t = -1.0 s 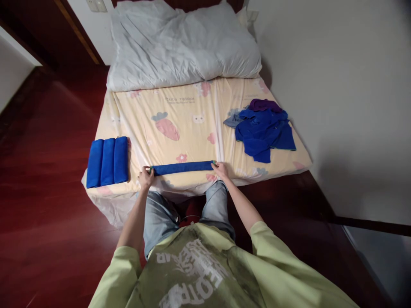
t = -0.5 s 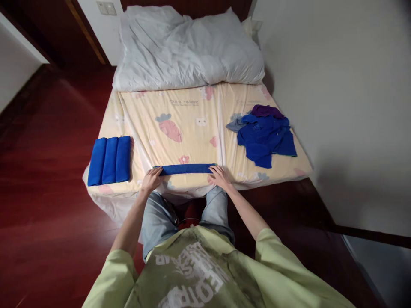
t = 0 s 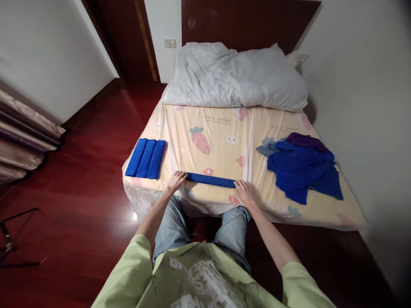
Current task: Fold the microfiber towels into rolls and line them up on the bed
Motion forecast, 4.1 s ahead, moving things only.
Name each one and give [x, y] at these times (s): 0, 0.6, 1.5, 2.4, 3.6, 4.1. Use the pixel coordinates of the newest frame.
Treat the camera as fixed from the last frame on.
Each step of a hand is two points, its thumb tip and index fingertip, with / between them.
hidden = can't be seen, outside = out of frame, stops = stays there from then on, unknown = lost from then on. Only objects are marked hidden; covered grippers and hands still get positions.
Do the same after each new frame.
rolled blue towel with green trim: [211, 181] [197, 192] [137, 157] stops
royal blue microfiber towel: [301, 164] [301, 164] [301, 164] [301, 164] [291, 163] [239, 170]
left hand: [183, 179]/[188, 176] [173, 217]/[181, 211] [129, 187]/[133, 179] [161, 214]/[166, 206] [186, 230]/[190, 230] [190, 220]/[191, 214]
right hand: [238, 188]/[233, 184] [221, 171]/[217, 170] [151, 132]/[147, 134] [236, 209]/[233, 205] [290, 180]/[294, 174] [223, 188]/[219, 179]

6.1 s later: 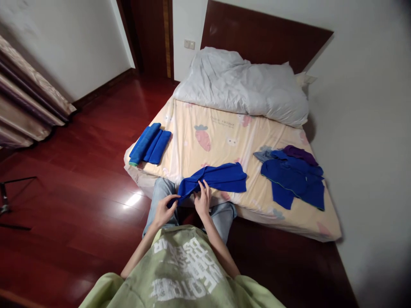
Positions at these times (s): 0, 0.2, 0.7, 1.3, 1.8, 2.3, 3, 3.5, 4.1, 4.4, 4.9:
royal blue microfiber towel: [214, 179] [215, 179] [217, 179] [218, 180] [173, 195] [177, 193] [203, 199] [216, 184] [221, 181] [226, 159] [227, 147]
left hand: [176, 200]/[180, 197] [174, 201]/[179, 197] [179, 201]/[181, 187] [179, 198]/[182, 195] [145, 186]/[142, 185] [130, 167]/[129, 163] [129, 159]/[133, 157] [136, 149]/[143, 147] [151, 135]/[152, 136] [168, 114]/[170, 118] [165, 141]/[168, 140]
right hand: [197, 192]/[197, 183] [198, 186]/[196, 184] [178, 199]/[173, 201] [183, 201]/[179, 196] [227, 191]/[218, 187] [234, 214]/[234, 212] [278, 216]/[276, 213] [308, 211]/[305, 210] [311, 195]/[312, 196] [305, 165]/[304, 166] [287, 180]/[283, 178]

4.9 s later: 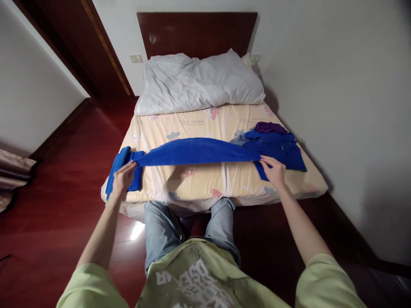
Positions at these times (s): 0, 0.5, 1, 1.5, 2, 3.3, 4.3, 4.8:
royal blue microfiber towel: [196, 152] [197, 175] [196, 175] [195, 177] [193, 177] [197, 176] stops
left hand: [134, 169]/[137, 165] [149, 197]/[153, 196] [165, 182]/[166, 179] [178, 182]/[178, 175] [178, 183]/[178, 175] [178, 183]/[178, 175] [193, 182]/[194, 174] [164, 180]/[159, 174]
right hand: [262, 161]/[259, 161] [250, 190]/[247, 191] [246, 173]/[243, 171] [236, 156]/[236, 156] [233, 157]/[236, 155] [227, 163]/[231, 157] [207, 181]/[207, 173] [239, 184]/[243, 177]

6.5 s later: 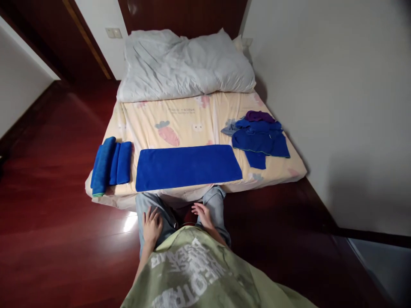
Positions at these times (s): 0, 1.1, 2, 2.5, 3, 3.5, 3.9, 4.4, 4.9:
royal blue microfiber towel: [188, 167] [188, 167] [188, 165] [189, 166] [189, 166] [189, 166] [189, 166] [188, 162] [193, 151]
left hand: [160, 216]/[162, 211] [160, 214]/[163, 212] [160, 214]/[163, 211] [175, 180]/[178, 180] [188, 148]/[189, 146] [190, 146]/[189, 147] [188, 145]/[189, 144] [187, 139]/[188, 138] [171, 116]/[169, 118]
right hand: [199, 201]/[197, 201] [192, 185]/[193, 184] [193, 181]/[190, 179] [192, 181]/[189, 179] [192, 181]/[189, 180] [192, 182]/[189, 180] [191, 183]/[190, 182] [193, 180]/[192, 182] [226, 148]/[224, 152]

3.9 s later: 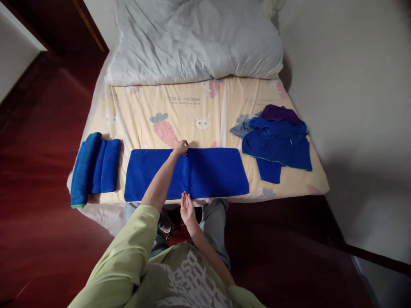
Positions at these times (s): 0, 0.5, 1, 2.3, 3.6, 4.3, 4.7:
royal blue microfiber towel: [187, 173] [185, 174] [191, 178] [173, 193] [178, 172] stops
left hand: [187, 148]/[189, 146] [185, 143]/[187, 141] [158, 126]/[156, 126] [109, 159]/[109, 151] [153, 193]/[153, 192] [151, 195]/[150, 193] [149, 194]/[149, 195]
right hand: [188, 195]/[186, 194] [189, 197]/[188, 198] [237, 179]/[232, 179] [235, 146]/[236, 157] [202, 190]/[204, 192] [203, 191]/[204, 192] [202, 193]/[205, 198]

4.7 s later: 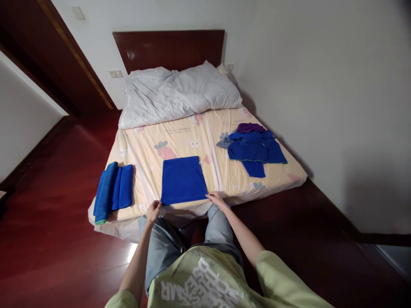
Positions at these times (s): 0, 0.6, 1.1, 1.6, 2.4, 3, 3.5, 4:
royal blue microfiber towel: [183, 180] [185, 188] [185, 189] [185, 188] [186, 187] [186, 186] [185, 175] [184, 174]
left hand: [162, 202]/[161, 204] [164, 180]/[163, 181] [165, 166]/[165, 167] [164, 165]/[165, 166] [167, 165]/[166, 166] [166, 167]/[165, 167] [164, 156]/[163, 159] [177, 160]/[174, 159]
right hand: [205, 195]/[208, 199] [199, 172]/[199, 171] [196, 161]/[196, 161] [197, 159]/[196, 161] [197, 159]/[196, 161] [197, 158]/[198, 162] [193, 151]/[195, 152] [186, 158]/[186, 153]

